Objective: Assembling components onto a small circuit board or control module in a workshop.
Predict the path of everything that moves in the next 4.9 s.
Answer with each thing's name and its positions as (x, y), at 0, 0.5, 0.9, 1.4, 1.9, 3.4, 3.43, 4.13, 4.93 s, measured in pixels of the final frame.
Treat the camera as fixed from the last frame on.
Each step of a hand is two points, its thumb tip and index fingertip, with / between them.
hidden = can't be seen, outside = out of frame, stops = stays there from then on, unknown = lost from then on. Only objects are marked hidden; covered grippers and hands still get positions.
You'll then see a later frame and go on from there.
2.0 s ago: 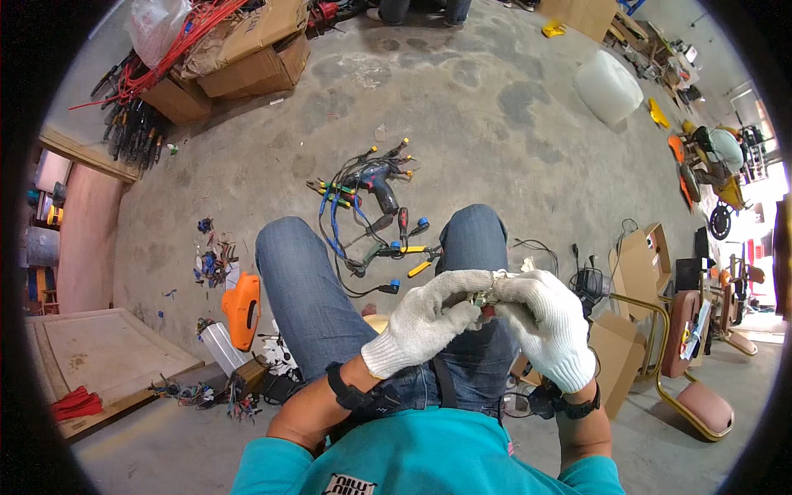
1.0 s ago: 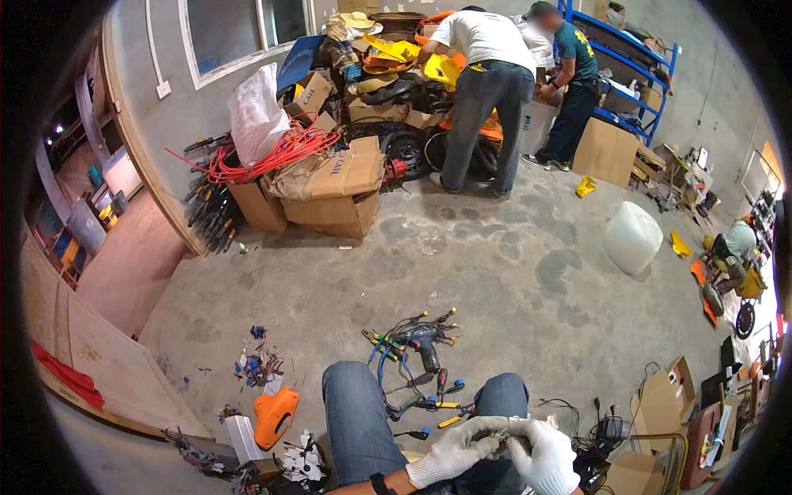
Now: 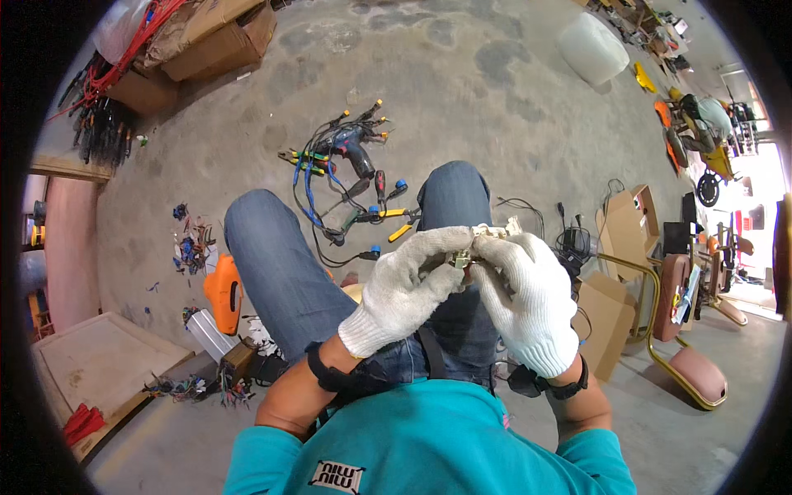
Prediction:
open cream circuit breaker with red insert: (474, 249) (469, 251) (464, 248) (467, 246) (465, 249) (468, 253) (468, 253) (469, 260) (472, 265)
left hand: (458, 270)/(462, 239) (454, 268)/(462, 237) (454, 267)/(457, 234) (447, 261)/(447, 228) (451, 264)/(453, 231) (455, 264)/(450, 232) (455, 264)/(450, 232) (450, 268)/(453, 240) (457, 269)/(460, 243)

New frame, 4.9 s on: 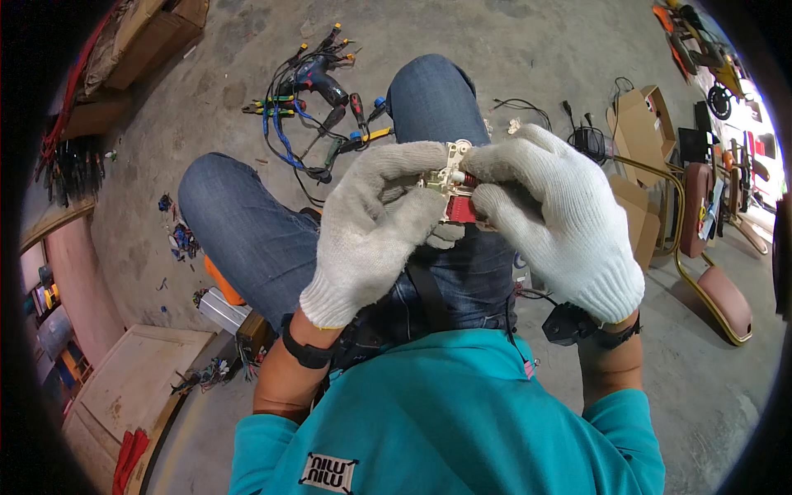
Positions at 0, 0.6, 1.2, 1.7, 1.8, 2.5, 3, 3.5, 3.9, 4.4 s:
right hand: (493, 194)/(489, 166) (493, 196)/(488, 174) (489, 199)/(498, 175) (504, 218)/(514, 182) (495, 218)/(508, 183) (496, 208)/(504, 180) (489, 206)/(500, 180) (494, 203)/(502, 176) (494, 198)/(497, 173) (486, 199)/(496, 171)

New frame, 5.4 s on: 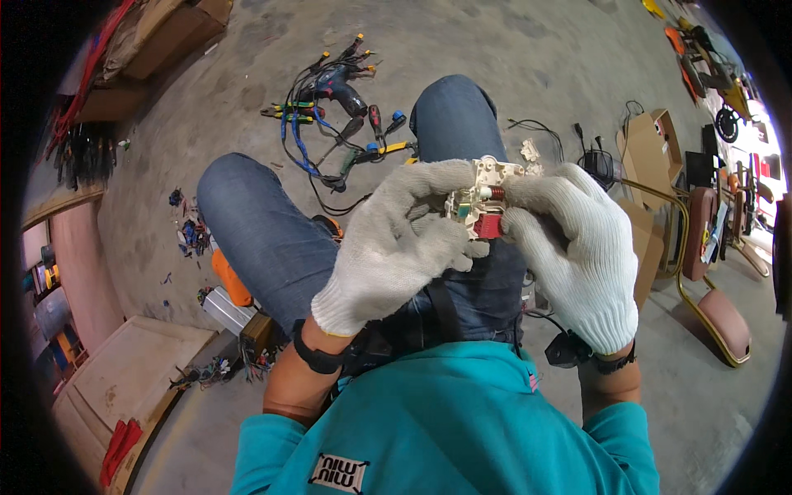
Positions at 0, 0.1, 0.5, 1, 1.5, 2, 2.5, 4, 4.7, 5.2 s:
open cream circuit breaker with red insert: (484, 198) (483, 198) (478, 200) (470, 198) (454, 194) (449, 187) (440, 180) (396, 166) (388, 155) (411, 162)
left hand: (462, 226)/(459, 174) (461, 226)/(455, 172) (459, 219)/(454, 174) (448, 208)/(443, 174) (434, 201)/(443, 181) (438, 188)/(452, 163) (433, 177)/(445, 160) (398, 186)/(405, 170) (385, 176)/(391, 162) (397, 174)/(399, 176)
right hand: (523, 220)/(524, 197) (520, 221)/(522, 198) (507, 227)/(512, 201) (499, 228)/(505, 203) (476, 228)/(480, 204) (475, 208)/(474, 184) (466, 204)/(461, 182) (424, 202)/(420, 178) (408, 197)/(411, 175) (421, 210)/(419, 188)

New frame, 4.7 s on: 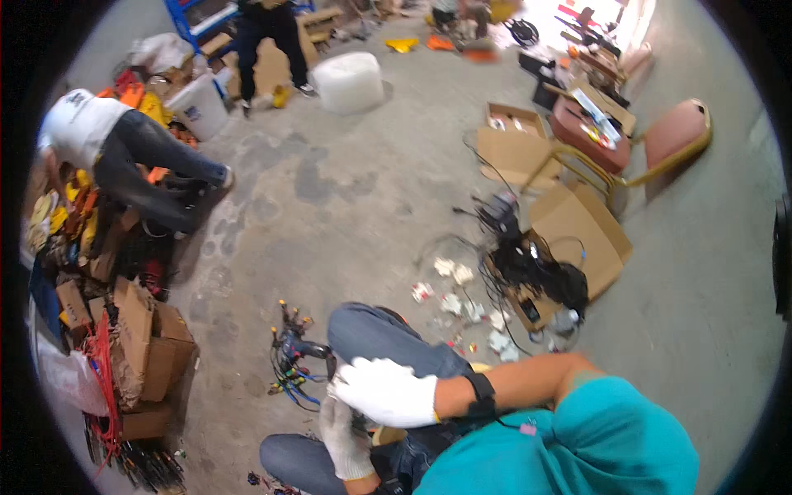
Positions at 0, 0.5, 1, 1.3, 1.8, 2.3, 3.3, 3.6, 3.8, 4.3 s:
open cream circuit breaker with red insert: (334, 389) (348, 382) (347, 383) (351, 381) (361, 377) (345, 390) (355, 390) (361, 385) (360, 385) (365, 389)
left hand: (344, 398)/(345, 386) (349, 391)/(354, 390) (348, 393)/(356, 391) (352, 391)/(358, 385) (366, 384)/(367, 369) (348, 387)/(352, 373) (353, 392)/(360, 382) (361, 390)/(365, 382) stops
right hand: (356, 403)/(348, 391) (370, 402)/(361, 392) (370, 403)/(365, 393) (380, 403)/(363, 394) (373, 400)/(362, 390) (364, 396)/(352, 383) (363, 383)/(359, 368) (366, 382)/(362, 368) (366, 382)/(362, 369) (372, 384)/(366, 372)

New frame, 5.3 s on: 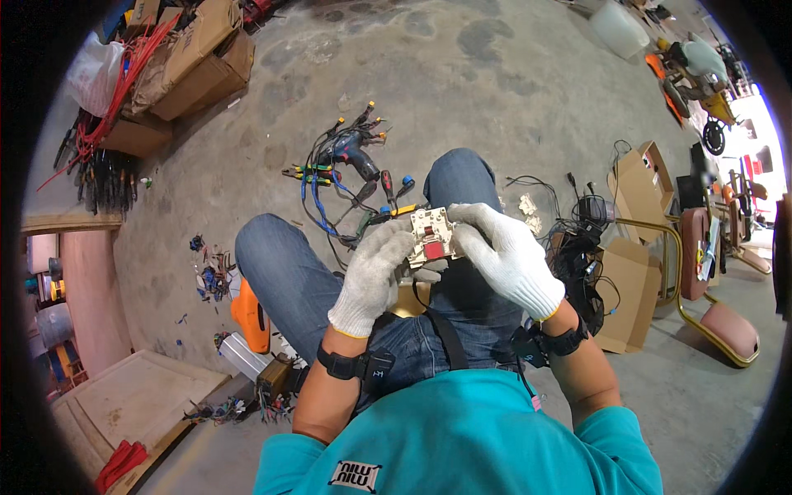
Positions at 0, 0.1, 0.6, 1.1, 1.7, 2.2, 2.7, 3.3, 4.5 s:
open cream circuit breaker with red insert: (431, 235) (431, 234) (431, 228) (427, 231) (441, 234) (446, 232) (438, 232) (444, 234) (537, 220)
left hand: (405, 231)/(425, 221) (404, 232)/(424, 220) (421, 239)/(431, 221) (426, 246)/(430, 227) (427, 243)/(430, 226) (425, 247)/(428, 226) (430, 249)/(431, 226) (409, 244)/(415, 229) (374, 233)/(365, 233)
right hand: (464, 232)/(458, 216) (465, 231)/(459, 216) (459, 232)/(462, 205) (446, 241)/(447, 222) (471, 219)/(466, 207) (469, 228)/(471, 215) (451, 243)/(458, 227) (458, 246)/(456, 230) (538, 230)/(536, 231)

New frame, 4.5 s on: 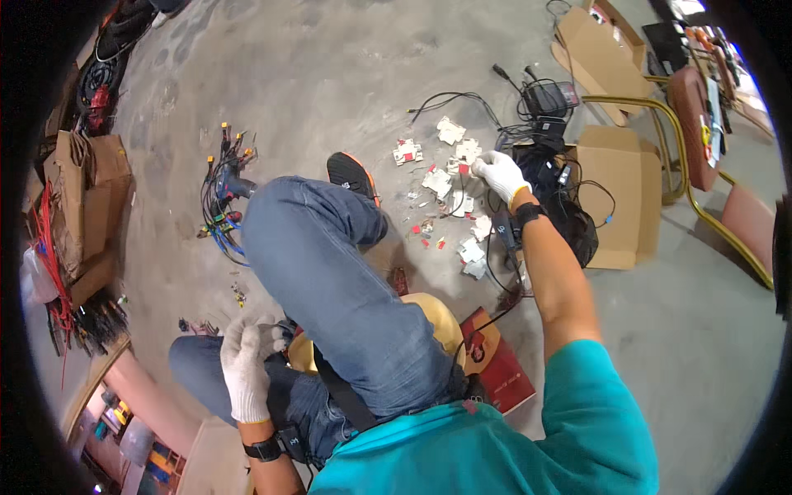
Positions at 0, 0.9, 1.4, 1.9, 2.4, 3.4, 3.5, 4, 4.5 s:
open cream circuit breaker with red insert: (465, 157) (486, 186) (477, 179) stops
left hand: (249, 325)/(252, 314) (272, 329)/(272, 323) (266, 341)/(266, 335) (268, 358)/(272, 349) (270, 358)/(269, 347) (256, 374)/(266, 367) (256, 376)/(266, 368) (262, 380)/(269, 373) (270, 379)/(274, 372)
right hand: (474, 166)/(474, 164) (494, 187)/(499, 190) (487, 182)/(492, 184) (438, 186)/(453, 188) (484, 207)/(492, 212) (458, 227)/(471, 210) (461, 231)/(474, 215) (464, 222)/(476, 208) (405, 165)/(407, 152)

